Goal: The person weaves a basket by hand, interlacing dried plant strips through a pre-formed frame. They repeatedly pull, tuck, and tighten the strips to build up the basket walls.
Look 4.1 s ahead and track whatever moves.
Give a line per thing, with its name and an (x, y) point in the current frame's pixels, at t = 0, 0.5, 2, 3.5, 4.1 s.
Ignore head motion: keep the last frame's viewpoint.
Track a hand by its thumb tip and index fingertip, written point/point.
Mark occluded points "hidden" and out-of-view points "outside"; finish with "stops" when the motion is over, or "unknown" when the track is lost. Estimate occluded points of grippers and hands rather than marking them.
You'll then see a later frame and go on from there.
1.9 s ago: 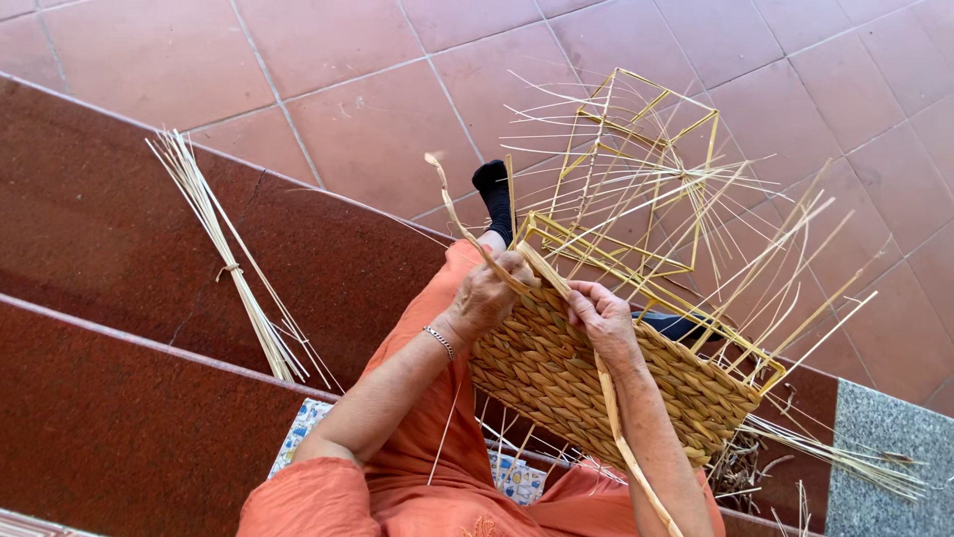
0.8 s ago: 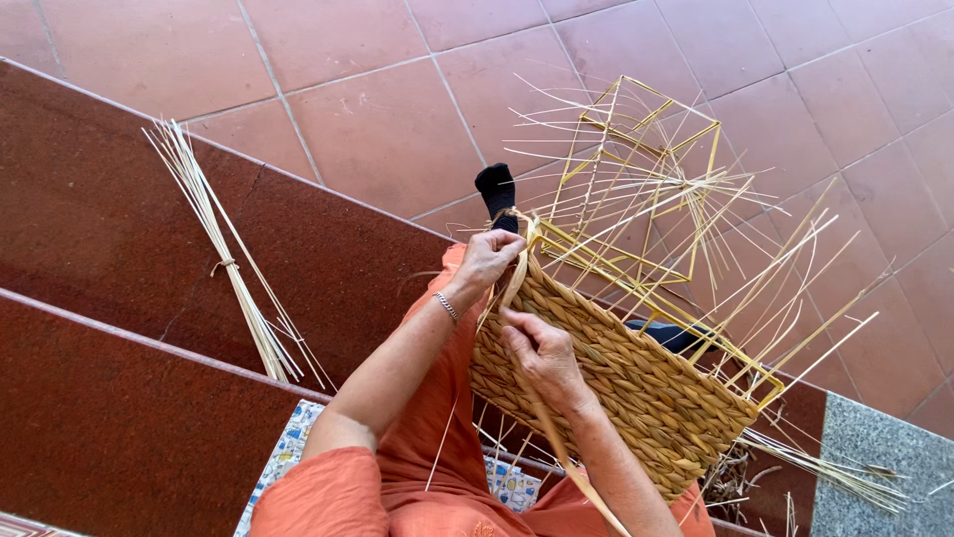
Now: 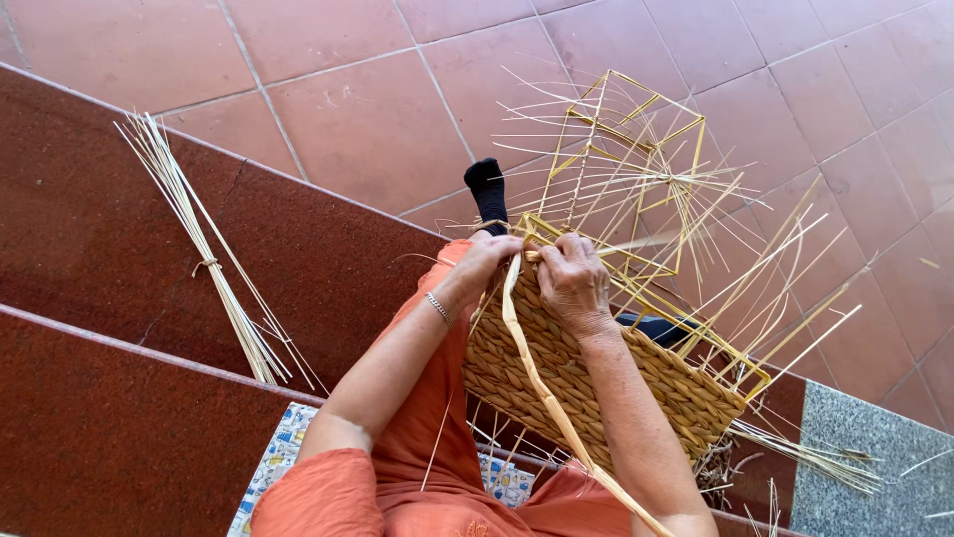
long pale dried plant strip: (555, 410) (555, 418) (668, 175) (639, 333) (612, 360)
short tan dried plant strip: hidden hidden (519, 306) (536, 358) (546, 331)
left hand: (520, 244)/(526, 250) (513, 258)/(516, 260) (540, 259)/(538, 255) (539, 269)/(537, 265) (548, 259)/(548, 258)
right hand: (544, 257)/(543, 251) (535, 245)/(531, 243) (518, 347)/(522, 323) (560, 271)/(580, 282) (551, 326)/(547, 316)

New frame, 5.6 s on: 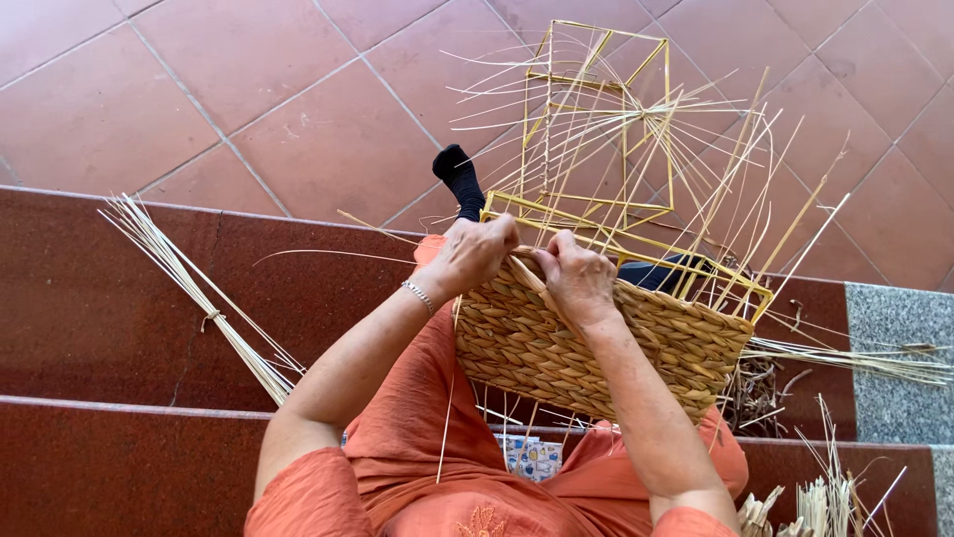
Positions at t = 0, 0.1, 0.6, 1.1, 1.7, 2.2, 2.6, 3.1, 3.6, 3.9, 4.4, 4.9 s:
woven basket on yellow wire frame: (604, 325) (599, 327) (596, 327) (595, 326) (600, 324) (595, 323) (594, 324) (595, 324) (573, 322) (589, 317) (575, 314) (592, 327)
long pale dried plant strip: (525, 272) (528, 270) (548, 282) (709, 295) (542, 266) (562, 278) (610, 353) (563, 292) (584, 315) (599, 333) (586, 332) (619, 345)
tan dried plant strip: hidden hidden hidden hidden hidden hidden hidden hidden hidden hidden (744, 488) (739, 363)
left hand: (509, 242)/(509, 236) (515, 234)/(509, 210) (524, 241)/(528, 241) (541, 266)/(533, 256) (524, 245)/(527, 231) (543, 252)/(554, 250) (554, 285)/(543, 268) (529, 278)/(536, 272) (543, 250)/(541, 244) (549, 251)/(549, 246) (533, 251)/(530, 245) (548, 260)/(552, 255)
right hand: (539, 251)/(554, 253) (546, 262)/(557, 263) (566, 296)/(575, 292) (583, 265)/(596, 274) (556, 265)/(573, 265) (570, 289)/(576, 276) (589, 265)/(588, 264) (562, 259)/(581, 263) (650, 324)/(659, 326) (786, 447)/(784, 446) (706, 465)/(709, 470) (749, 366)/(747, 359)

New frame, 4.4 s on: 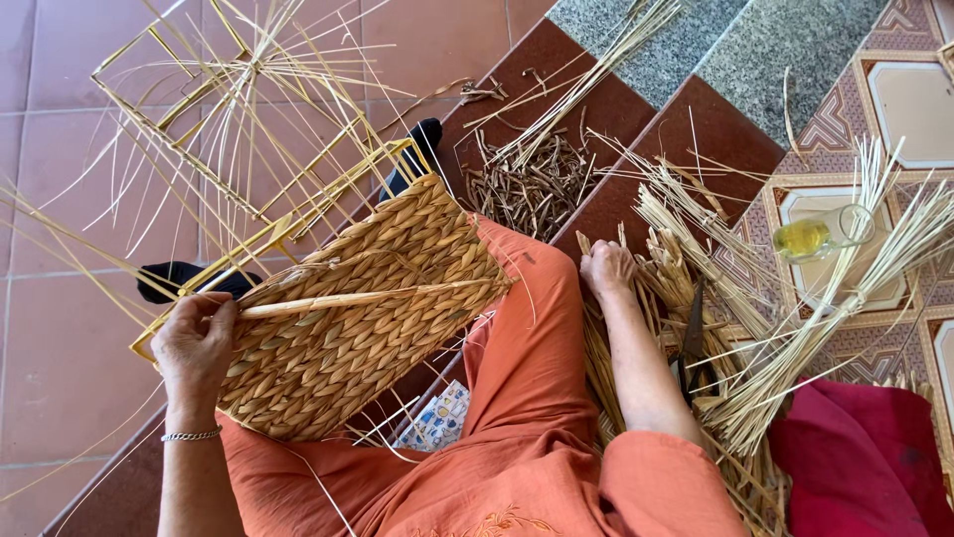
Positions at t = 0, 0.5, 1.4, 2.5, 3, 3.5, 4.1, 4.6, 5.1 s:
woven basket on yellow wire frame: (340, 295) (336, 309) (336, 313) (317, 333) (331, 325) (326, 321) (315, 326) (320, 331) (324, 330)
long pale dried plant strip: (365, 297) (370, 298) (279, 326) (286, 283) (388, 223) (396, 253) (377, 275) (356, 306) (371, 317)
tan dried plant strip: (623, 246) (461, 213) (395, 272) (360, 292) (411, 276) (416, 267) (307, 329) (271, 281) (474, 336)
left hand: (231, 301)/(227, 297) (236, 304)/(230, 299) (240, 304)/(228, 300) (244, 307)/(236, 299) (253, 330)/(243, 332) (256, 281)/(256, 274) (246, 295)/(247, 281) (300, 325)/(272, 310) (264, 309)/(253, 308)
right hand: (587, 257)/(593, 259) (467, 209)/(464, 203) (256, 312)/(263, 293) (297, 275)/(314, 276) (271, 291)/(308, 269) (307, 325)/(307, 296) (330, 326)/(320, 324) (280, 247)/(279, 245) (298, 284)/(312, 263)

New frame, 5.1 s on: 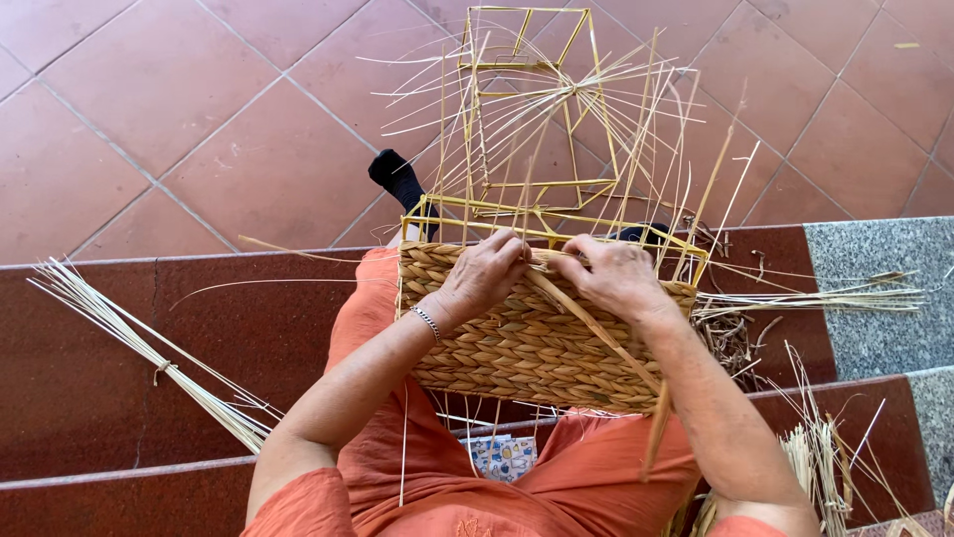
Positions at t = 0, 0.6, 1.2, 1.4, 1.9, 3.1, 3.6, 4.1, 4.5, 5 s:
long pale dried plant strip: (596, 331) (578, 344) (601, 351) (627, 338) (616, 164) (520, 179) (512, 230) (556, 285) (551, 280) (553, 290)
tan dried plant strip: (660, 410) (638, 438) (652, 309) (625, 293) (645, 327) (642, 355) stops
left hand: (523, 262)/(519, 256) (532, 241)/(522, 209) (515, 278)/(539, 252) (529, 271)/(532, 261) (527, 245)/(523, 242) (536, 243)/(522, 232) (528, 240)/(521, 238) (528, 253)/(526, 254) (529, 264)/(532, 251) (535, 247)/(534, 244)
right hand: (556, 265)/(569, 258) (554, 283)/(572, 278) (709, 337)/(721, 327) (661, 311)/(664, 306) (555, 255)/(553, 248) (545, 251)/(539, 252) (550, 256)/(551, 247) (579, 263)/(587, 246) (557, 254)/(559, 253) (575, 265)/(572, 269)

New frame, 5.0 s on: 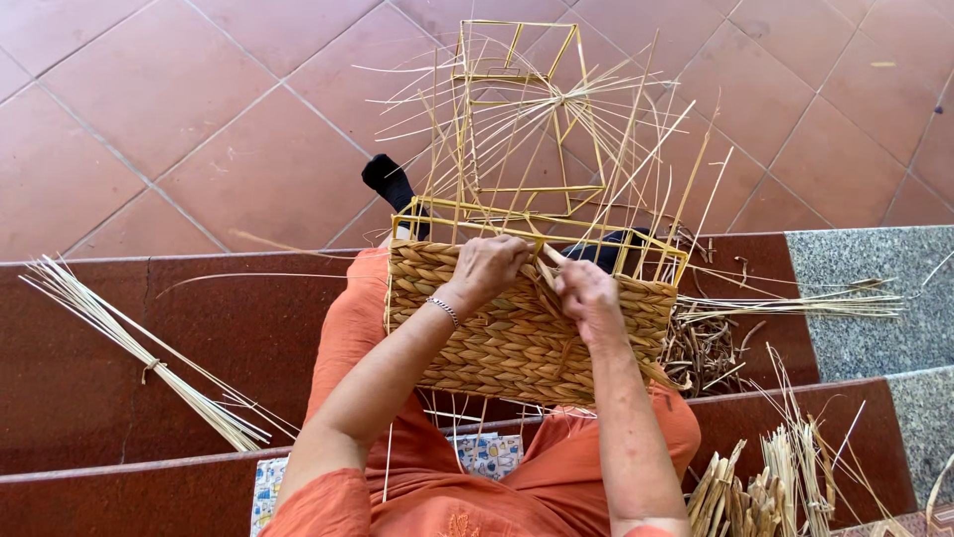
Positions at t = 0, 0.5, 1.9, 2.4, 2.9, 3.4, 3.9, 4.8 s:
long pale dried plant strip: (546, 292) (554, 295) (585, 273) (567, 257) (573, 262) (592, 274) (610, 294) (598, 319)
tan dried plant strip: (638, 358) (570, 273) (696, 331) (701, 286) (601, 301) (598, 312) (627, 329) (635, 306)
left hand: (529, 251)/(528, 248) (528, 256)/(518, 235) (546, 273)/(566, 261) (557, 280)/(557, 269) (555, 268)/(556, 257) (553, 250)/(551, 238) (573, 251)/(568, 257) (588, 270)/(586, 256)
right hand: (567, 268)/(564, 272) (586, 277)/(580, 289) (608, 273)/(604, 260) (602, 250)/(596, 241) (587, 265)/(599, 259) (615, 291)/(618, 295) (678, 290)/(684, 289) (627, 268)/(629, 267)

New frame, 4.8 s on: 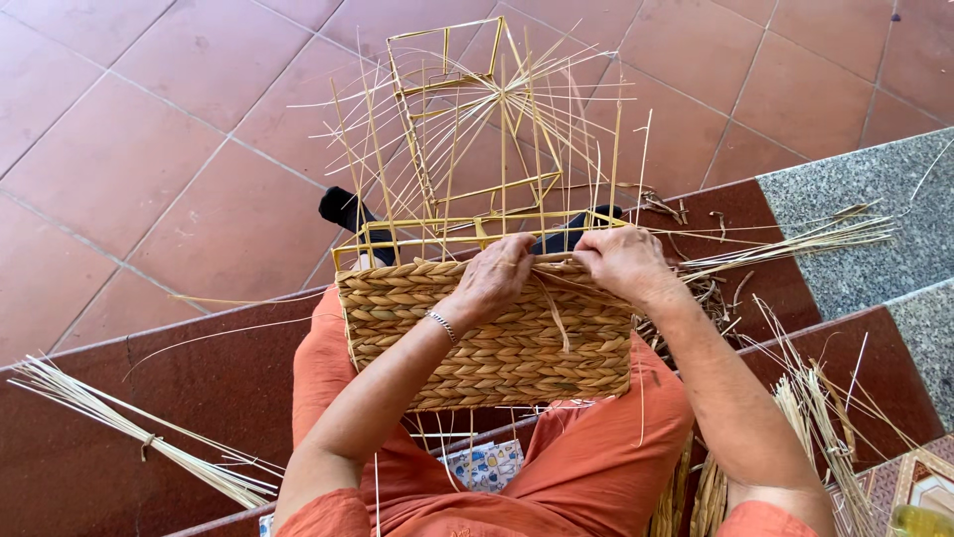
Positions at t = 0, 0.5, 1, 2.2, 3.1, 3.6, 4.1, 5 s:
long pale dried plant strip: (555, 310) (545, 295) (528, 302) (549, 301) (546, 304) hidden hidden hidden
tan dried plant strip: (589, 289) (552, 269) (565, 287) (568, 279) (571, 283) (551, 278) (578, 271) (590, 273)
long golden dried plant strip: hidden hidden hidden (623, 288) (585, 262) (648, 321) (653, 340) (640, 346)
left hand: (535, 262)/(531, 249) (518, 248)/(513, 248) (510, 241)/(509, 234) (516, 269)/(520, 267) (518, 250)/(513, 217) (528, 251)/(532, 245) (554, 280)/(536, 262) (541, 249)/(526, 208)
right hand: (572, 253)/(577, 251) (553, 252)/(574, 253) (722, 387)/(726, 389) (610, 286)/(616, 282) (589, 263)/(608, 260) (563, 281)/(562, 278) (576, 255)/(586, 253) (630, 271)/(646, 257)

